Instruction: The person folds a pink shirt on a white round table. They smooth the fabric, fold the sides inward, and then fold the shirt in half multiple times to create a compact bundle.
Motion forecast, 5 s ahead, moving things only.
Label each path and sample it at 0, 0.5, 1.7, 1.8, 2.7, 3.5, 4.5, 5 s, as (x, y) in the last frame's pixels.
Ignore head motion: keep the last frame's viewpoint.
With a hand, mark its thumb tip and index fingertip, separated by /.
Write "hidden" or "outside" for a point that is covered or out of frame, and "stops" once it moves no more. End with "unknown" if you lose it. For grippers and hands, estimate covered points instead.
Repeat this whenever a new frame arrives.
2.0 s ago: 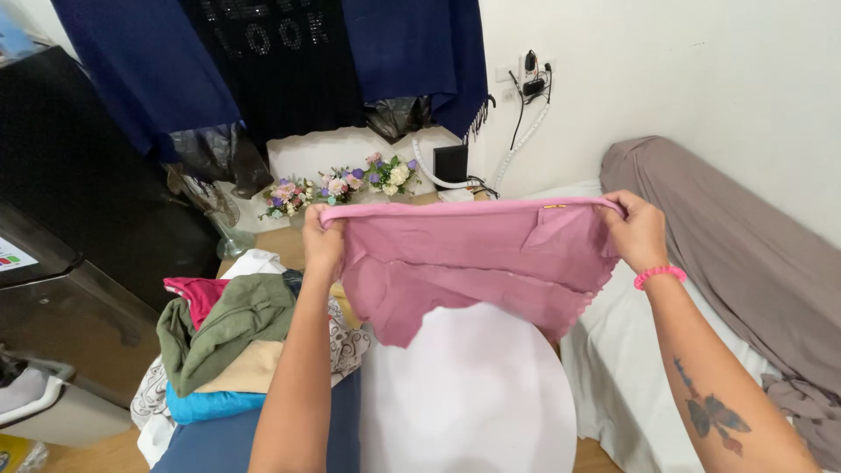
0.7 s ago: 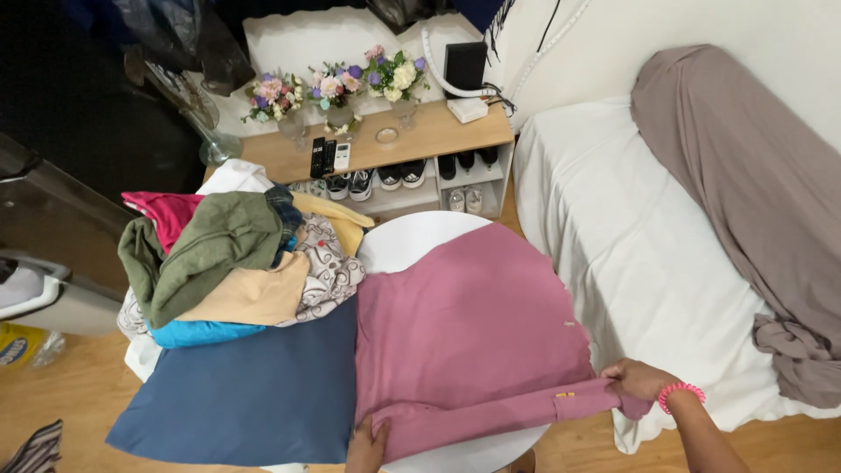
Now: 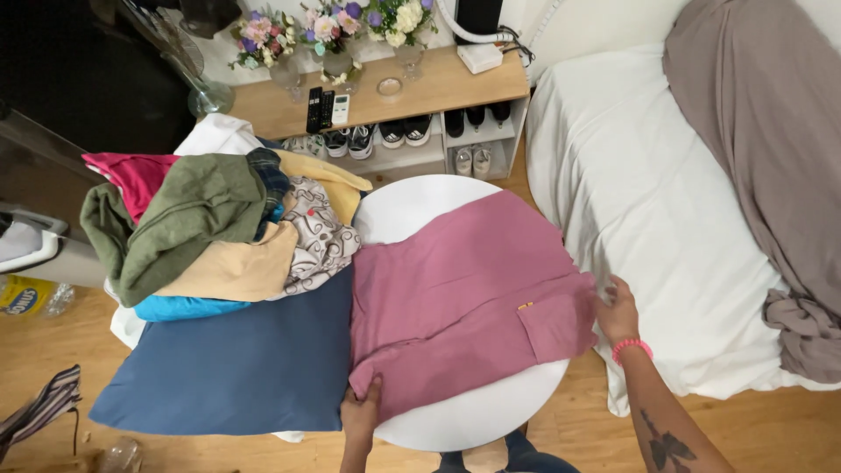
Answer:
left hand: (378, 377)/(364, 377) (420, 352)/(405, 329) (448, 348)/(431, 344) (441, 343)/(430, 339) (429, 365)/(408, 339) (416, 375)/(390, 352) (449, 378)/(421, 344) (482, 354)/(470, 324)
right hand: (590, 295)/(612, 275) (586, 313)/(589, 317) (482, 350)/(485, 315) (481, 349)/(485, 314) (495, 347)/(510, 308) (490, 345)/(508, 307) (495, 347)/(514, 310) (544, 329)/(552, 294)

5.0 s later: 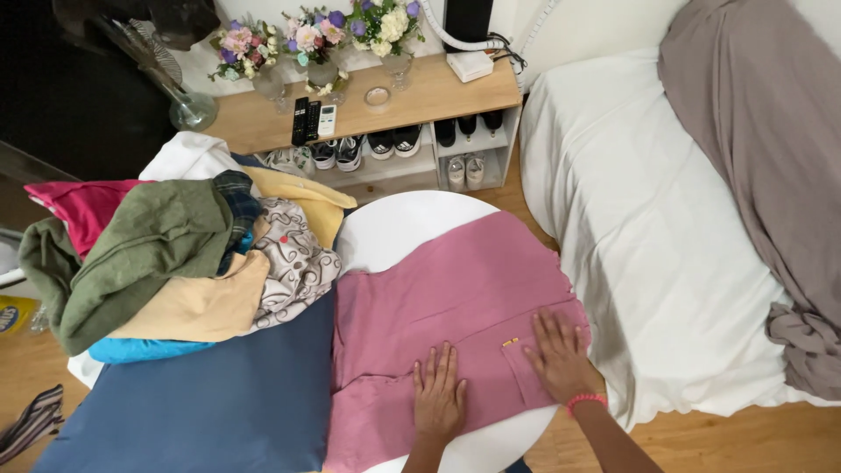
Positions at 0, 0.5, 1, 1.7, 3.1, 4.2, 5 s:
pink shirt: (449, 331) (449, 329) (449, 331) (450, 329) (459, 334) (476, 318) (457, 304)
left hand: (464, 380)/(451, 348) (458, 381)/(444, 349) (460, 381)/(445, 348) (418, 386)/(396, 356) (426, 349)/(411, 321) (399, 321)/(383, 295) (383, 313)/(366, 290)
right hand: (529, 352)/(537, 315) (465, 374)/(475, 332) (483, 367)/(490, 327) (498, 361)/(502, 324) (431, 354)/(431, 317) (496, 294)/(507, 264) (505, 261)/(516, 233)

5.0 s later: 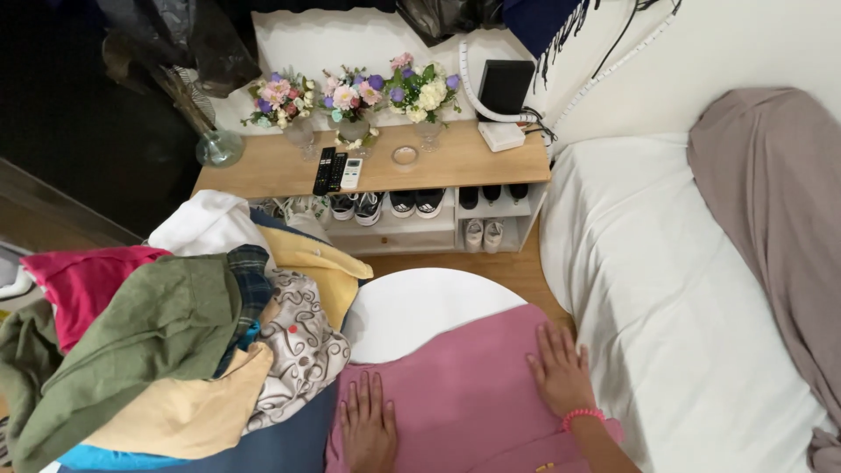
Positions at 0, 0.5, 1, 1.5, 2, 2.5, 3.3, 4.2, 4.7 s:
pink shirt: (473, 401) (468, 403) (467, 400) (472, 398) (471, 400) (472, 398) (481, 418) (480, 422) (476, 431)
left hand: (390, 402)/(374, 373) (448, 392)/(436, 361) (433, 383)/(414, 353) (405, 387)/(391, 360) (427, 381)/(412, 353) (432, 416)/(414, 388) (436, 438)/(418, 406) (426, 421)/(415, 387) outside/(435, 443)
right hand: (529, 356)/(541, 325) (472, 383)/(476, 348) (472, 370)/(479, 334) (529, 345)/(540, 315) (480, 368)/(486, 332) (457, 408)/(467, 371) (451, 407)/(460, 367) (460, 432)/(460, 390) (549, 415)/(563, 375)

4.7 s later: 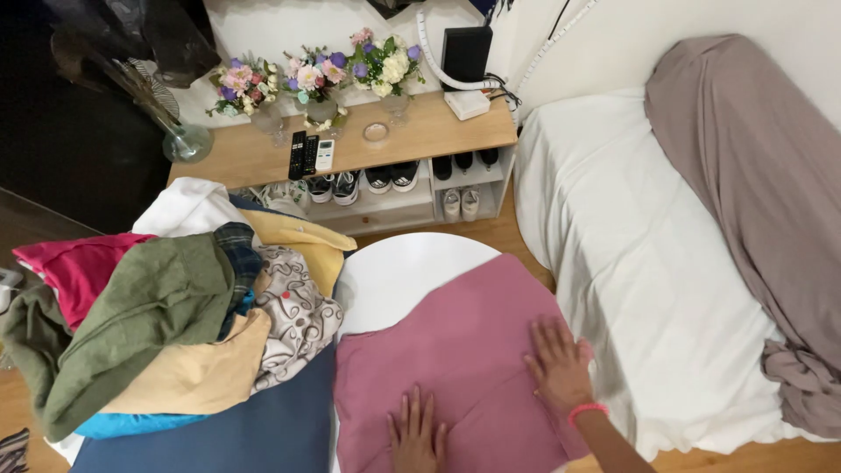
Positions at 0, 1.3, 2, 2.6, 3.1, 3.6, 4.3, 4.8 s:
left hand: (444, 423)/(427, 393) (445, 425)/(434, 391) (433, 435)/(424, 408) (432, 451)/(426, 437) (403, 471)/(401, 459) outside/(376, 459) (454, 427)/(441, 396) (446, 458)/(447, 444)
right hand: (527, 355)/(537, 319) (540, 375)/(550, 342) (519, 390)/(524, 352) (531, 391)/(521, 367) (551, 383)/(548, 366) (600, 362)/(599, 353) (582, 347)/(575, 337) (601, 368)/(594, 358)

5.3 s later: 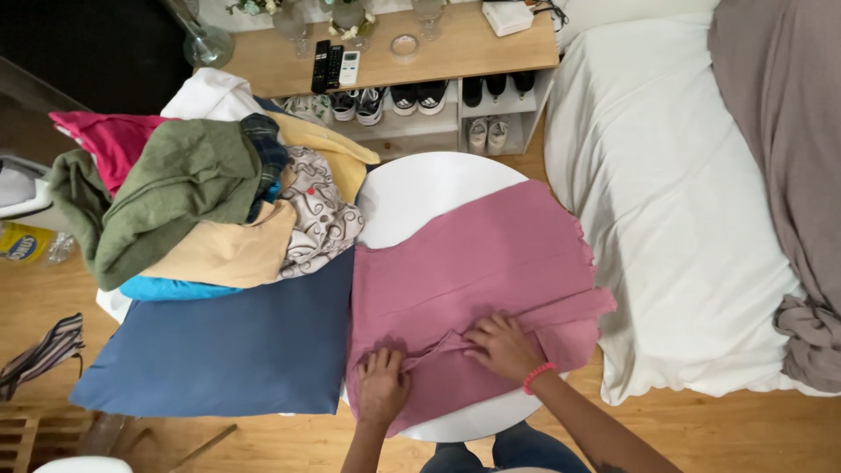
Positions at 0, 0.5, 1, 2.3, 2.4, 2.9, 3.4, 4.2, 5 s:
left hand: (404, 374)/(399, 356) (392, 384)/(387, 375) (391, 384)/(388, 372) (483, 357)/(481, 341) (488, 359)/(486, 341) (479, 356)/(467, 352) (465, 355)/(453, 322) (414, 304)/(396, 277) (451, 249)/(450, 231)
right hand: (470, 352)/(467, 335) (447, 356)/(452, 329) (463, 357)/(462, 353) (596, 292)/(613, 286) (597, 295)/(612, 299) (603, 302)/(607, 301) (463, 356)/(467, 319) (504, 287)/(512, 252) (469, 239)/(457, 223)

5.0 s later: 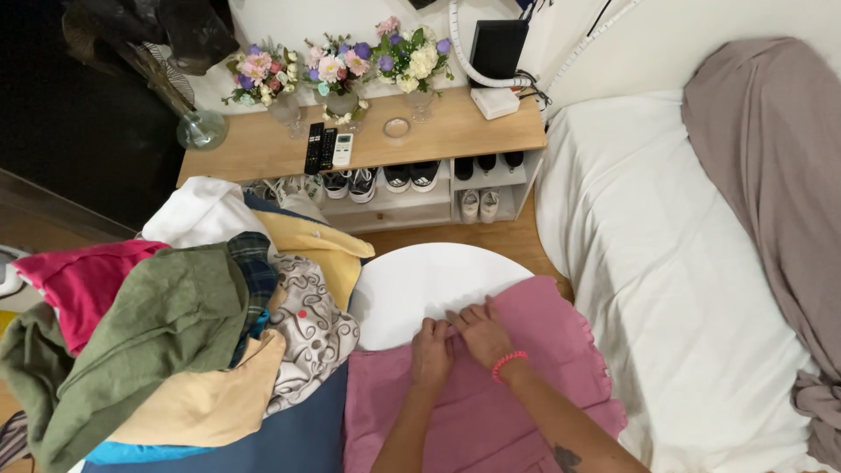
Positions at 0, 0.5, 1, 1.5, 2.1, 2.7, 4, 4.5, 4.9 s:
pink shirt: (480, 390) (493, 429) (480, 457) (476, 468) (483, 461) (487, 457) (482, 456) stops
left hand: (447, 342)/(445, 322) (394, 406)/(394, 394) outside/(380, 455) (385, 452)/(374, 449) (380, 459)/(375, 459) outside/(395, 460) (425, 458)/(414, 424) (419, 470)/(393, 432) (448, 459)/(434, 422)
right hand: (465, 330)/(451, 311) (582, 356)/(572, 340) (602, 436)/(594, 410) (564, 392)/(554, 373) (558, 364)/(548, 354) (457, 438)/(425, 420) outside/(440, 460) (476, 464)/(475, 417) (487, 464)/(482, 419)

